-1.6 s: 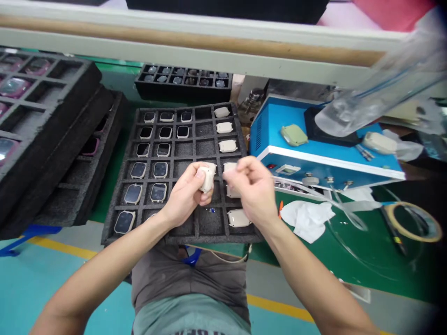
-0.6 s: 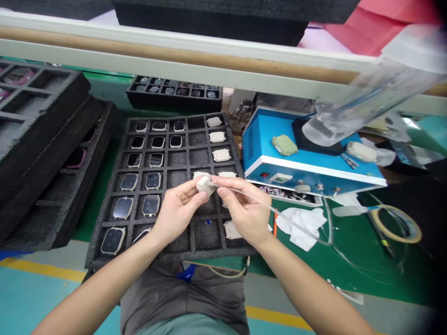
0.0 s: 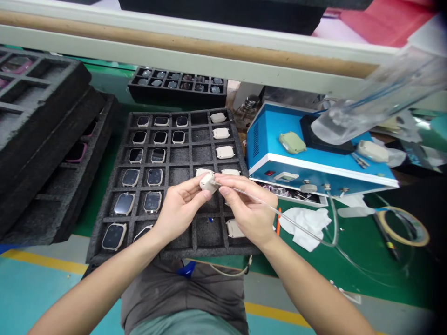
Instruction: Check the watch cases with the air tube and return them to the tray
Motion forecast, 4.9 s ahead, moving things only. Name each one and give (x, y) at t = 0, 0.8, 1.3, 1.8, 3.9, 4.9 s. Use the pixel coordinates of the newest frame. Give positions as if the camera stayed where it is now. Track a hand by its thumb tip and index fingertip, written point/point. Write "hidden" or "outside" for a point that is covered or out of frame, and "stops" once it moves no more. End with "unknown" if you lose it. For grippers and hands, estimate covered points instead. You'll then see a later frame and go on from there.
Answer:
cream watch case: (208, 182) (208, 183) (208, 182) (207, 179) (115, 274) (147, 286)
clear air tube: (300, 227) (297, 225) (299, 226) (306, 226) (240, 280) (256, 295)
left hand: (217, 193)/(217, 174) (217, 193)/(217, 174) (217, 192)/(216, 173) (217, 189)/(213, 170) (119, 284)/(126, 239) (163, 290)/(152, 268)
right hand: (222, 188)/(216, 183) (222, 188)/(217, 184) (221, 187)/(216, 185) (222, 183)/(215, 183) (255, 303)/(245, 294) (282, 287)/(271, 274)

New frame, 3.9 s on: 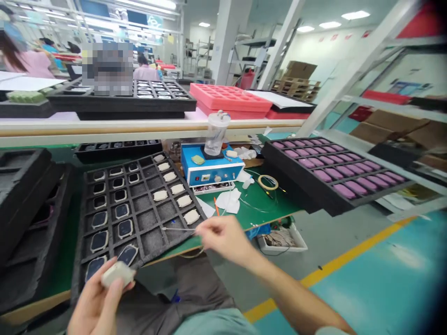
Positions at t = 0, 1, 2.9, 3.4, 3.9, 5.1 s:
cream watch case: (118, 274) (144, 286) hidden hidden hidden hidden
clear air tube: (191, 230) (207, 241) hidden hidden hidden hidden
left hand: (125, 269)/(119, 255) (156, 278)/(144, 274) unknown
right hand: (199, 234)/(197, 237) (214, 227)/(209, 226) outside unknown

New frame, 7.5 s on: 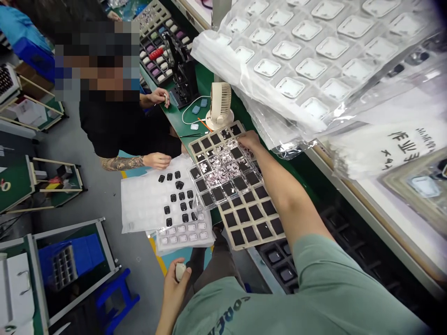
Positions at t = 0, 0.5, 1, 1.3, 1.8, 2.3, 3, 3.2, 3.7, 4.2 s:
cream watch case: (180, 272) (182, 272) (181, 274) (182, 275) (183, 272) (183, 265) (232, 244) (233, 245) (239, 247) (238, 245)
beige compartment tray of black parts: (251, 219) (251, 219) (251, 219) (251, 219) (251, 219) (251, 219) (263, 205) (270, 209) (279, 207) (283, 207)
left hand: (189, 265)/(183, 262) (191, 267)/(186, 262) (191, 268)/(185, 265) (193, 268)/(187, 265) (194, 266)/(187, 263) (195, 262)/(188, 257) (241, 232)/(241, 235) (241, 231)/(240, 241) (244, 229)/(246, 243) (241, 227)/(252, 243)

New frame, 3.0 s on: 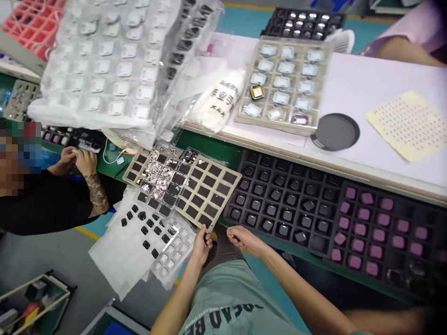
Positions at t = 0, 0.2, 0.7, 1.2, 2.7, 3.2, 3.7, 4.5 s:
cream watch case: (206, 239) (202, 240) (200, 239) (199, 239) (199, 253) hidden hidden hidden
beige compartment tray of black parts: (207, 191) (212, 191) (214, 187) (216, 186) (207, 205) (205, 204) (205, 204) hidden
left hand: (206, 224)/(210, 225) (203, 224)/(206, 232) (199, 222)/(202, 232) (196, 222)/(207, 228) (202, 239)/(206, 236) outside/(239, 333) outside unknown
right hand: (223, 230)/(233, 239) (229, 225)/(233, 236) (224, 224)/(222, 223) (226, 233)/(225, 241) (239, 311)/(243, 310) unknown

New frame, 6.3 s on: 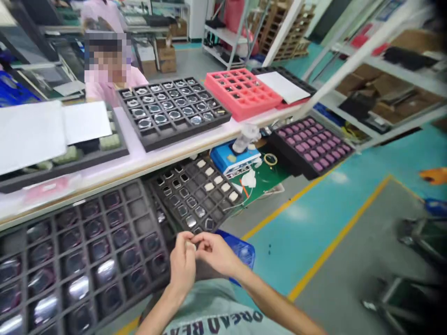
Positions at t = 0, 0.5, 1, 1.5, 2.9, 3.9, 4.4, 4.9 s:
cream watch case: (190, 247) (203, 187) (216, 208) (227, 206) (218, 195) (222, 191) stops
clear air tube: hidden (242, 204) (242, 204) (242, 204) (249, 197) (251, 185) (250, 178) (251, 178)
left hand: (194, 244)/(193, 240) (209, 181)/(202, 184) (223, 206)/(212, 204) (232, 201)/(222, 203) (217, 194)/(216, 188) (226, 191)/(218, 187) stops
right hand: (188, 255)/(190, 246) (219, 171)/(220, 179) (238, 186)/(234, 181) (225, 193)/(221, 193) (260, 194)/(258, 196) (231, 186)/(229, 186) stops

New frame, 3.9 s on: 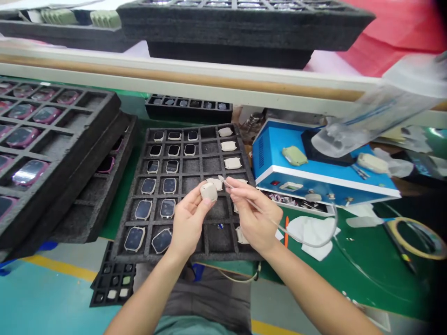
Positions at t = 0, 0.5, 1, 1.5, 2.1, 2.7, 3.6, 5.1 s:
clear air tube: (293, 235) (301, 218) (304, 218) (303, 217) (298, 216) stops

